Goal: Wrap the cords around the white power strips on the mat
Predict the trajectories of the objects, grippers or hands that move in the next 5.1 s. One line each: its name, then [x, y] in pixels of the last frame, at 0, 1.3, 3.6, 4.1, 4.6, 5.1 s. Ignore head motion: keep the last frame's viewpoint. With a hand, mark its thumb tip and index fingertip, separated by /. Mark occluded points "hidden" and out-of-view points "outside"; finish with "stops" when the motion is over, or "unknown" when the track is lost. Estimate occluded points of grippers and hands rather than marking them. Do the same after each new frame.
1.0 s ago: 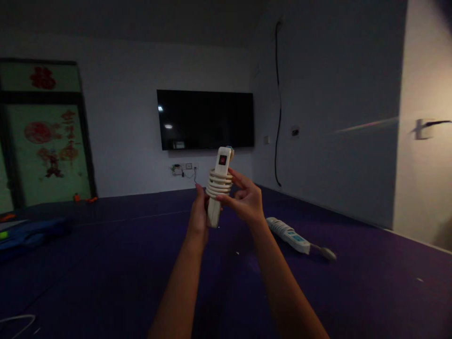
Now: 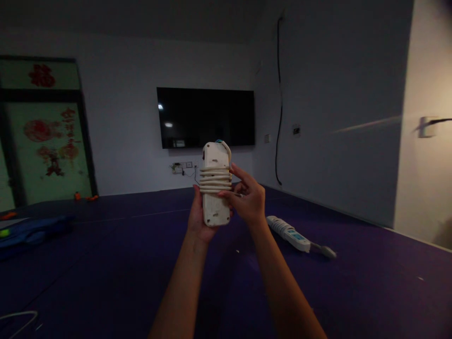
white power strip with red switch: [216, 184] [232, 202] [273, 238] stops
left hand: [197, 183]/[223, 184] [235, 210]/[227, 201] [268, 259]/[253, 235] [199, 280]/[202, 260] [207, 301]/[216, 268] [208, 315]/[222, 285]
right hand: [220, 192]/[229, 166] [226, 204]/[225, 207] unknown

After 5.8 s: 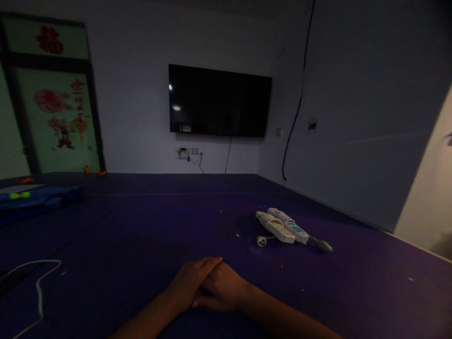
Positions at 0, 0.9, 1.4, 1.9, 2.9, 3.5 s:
left hand: [209, 285]/[224, 261] [210, 284]/[223, 261] [212, 284]/[224, 261] [211, 284]/[223, 260] [214, 285]/[222, 256] [207, 271]/[215, 259]
right hand: [192, 313]/[193, 289] [191, 313]/[194, 292] [192, 314]/[194, 291] [191, 314]/[194, 290] [195, 308]/[196, 286] [258, 187]/[266, 184]

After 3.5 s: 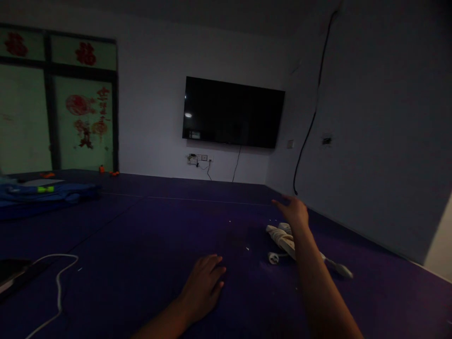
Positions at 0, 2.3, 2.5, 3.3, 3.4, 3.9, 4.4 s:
white power strip with red switch: [284, 242] [282, 230] [276, 208] [220, 189] [218, 189] [208, 180] [202, 176]
left hand: [219, 284]/[226, 272] [224, 283]/[229, 276] [228, 242]/[228, 236] [220, 177]/[218, 181] [217, 177]/[216, 182] [198, 169]/[200, 171] [188, 168]/[189, 167]
right hand: [273, 201]/[281, 198] [278, 231]/[281, 222] [271, 213]/[275, 201] [211, 200]/[213, 177] [212, 199]/[215, 178] [221, 195]/[221, 182] [221, 190]/[229, 169]

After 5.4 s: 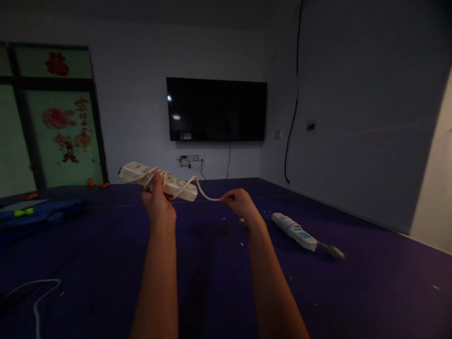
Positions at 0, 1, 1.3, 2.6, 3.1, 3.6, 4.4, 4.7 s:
white power strip with red switch: [160, 181] [178, 183] [183, 184] [192, 185] [190, 182] [173, 179] [164, 179] [171, 183]
left hand: [157, 171]/[154, 175] [160, 168]/[169, 161] [166, 167]/[178, 163] [183, 168]/[194, 166] [194, 173]/[190, 169] [186, 176]/[174, 171] [151, 170]/[160, 169] [153, 167]/[162, 163]
right hand: [222, 201]/[219, 202] [232, 212]/[229, 213] [231, 216]/[227, 216] unknown

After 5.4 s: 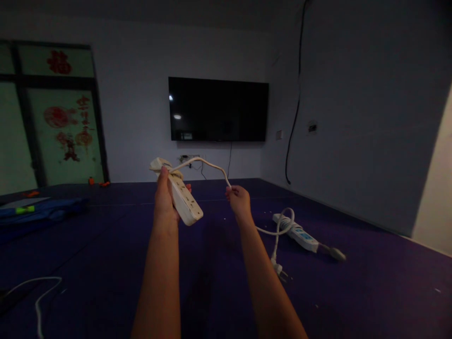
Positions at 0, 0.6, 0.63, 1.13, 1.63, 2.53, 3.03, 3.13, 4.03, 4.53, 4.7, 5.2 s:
white power strip with red switch: [177, 191] [182, 203] [184, 206] [213, 214] [207, 207] [166, 186] [170, 188] [171, 188] [205, 193] [187, 185] [188, 187] [192, 188]
left hand: [166, 166]/[175, 171] [177, 172]/[192, 187] [178, 172]/[196, 189] [221, 187]/[231, 197] [224, 199]/[210, 177] [176, 170]/[153, 172] [180, 171]/[161, 173] [181, 170]/[160, 173] [220, 188]/[205, 174] [207, 176]/[185, 167] [207, 175]/[187, 168] [211, 176]/[191, 169]
right hand: [227, 187]/[225, 191] [232, 181]/[231, 184] [232, 180]/[231, 183] [237, 188]/[233, 191] [226, 214]/[225, 219] [200, 227]/[199, 226] [252, 212]/[252, 202] [257, 214]/[257, 207] [210, 220]/[199, 206] [217, 245]/[220, 245] [220, 215]/[220, 221] [241, 183]/[232, 183]

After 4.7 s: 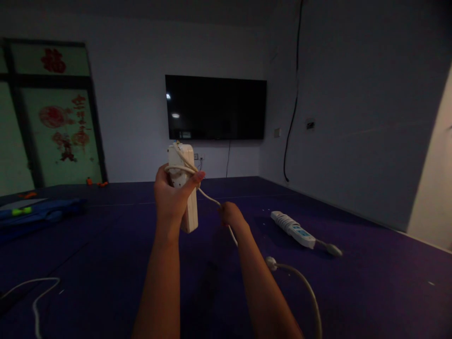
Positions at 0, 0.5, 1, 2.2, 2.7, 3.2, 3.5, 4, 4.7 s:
white power strip with red switch: [185, 186] [189, 187] [191, 189] [209, 201] [195, 196] [184, 193] [185, 192] [181, 191] [164, 236]
left hand: [203, 174]/[182, 167] [206, 175]/[187, 168] [208, 191]/[190, 176] [220, 219]/[212, 184] [216, 190]/[202, 177] [200, 184]/[188, 176] [200, 183]/[187, 176] [198, 197]/[182, 183] [169, 246]/[177, 228]
right hand: [217, 214]/[218, 219] [238, 181]/[229, 181] unknown

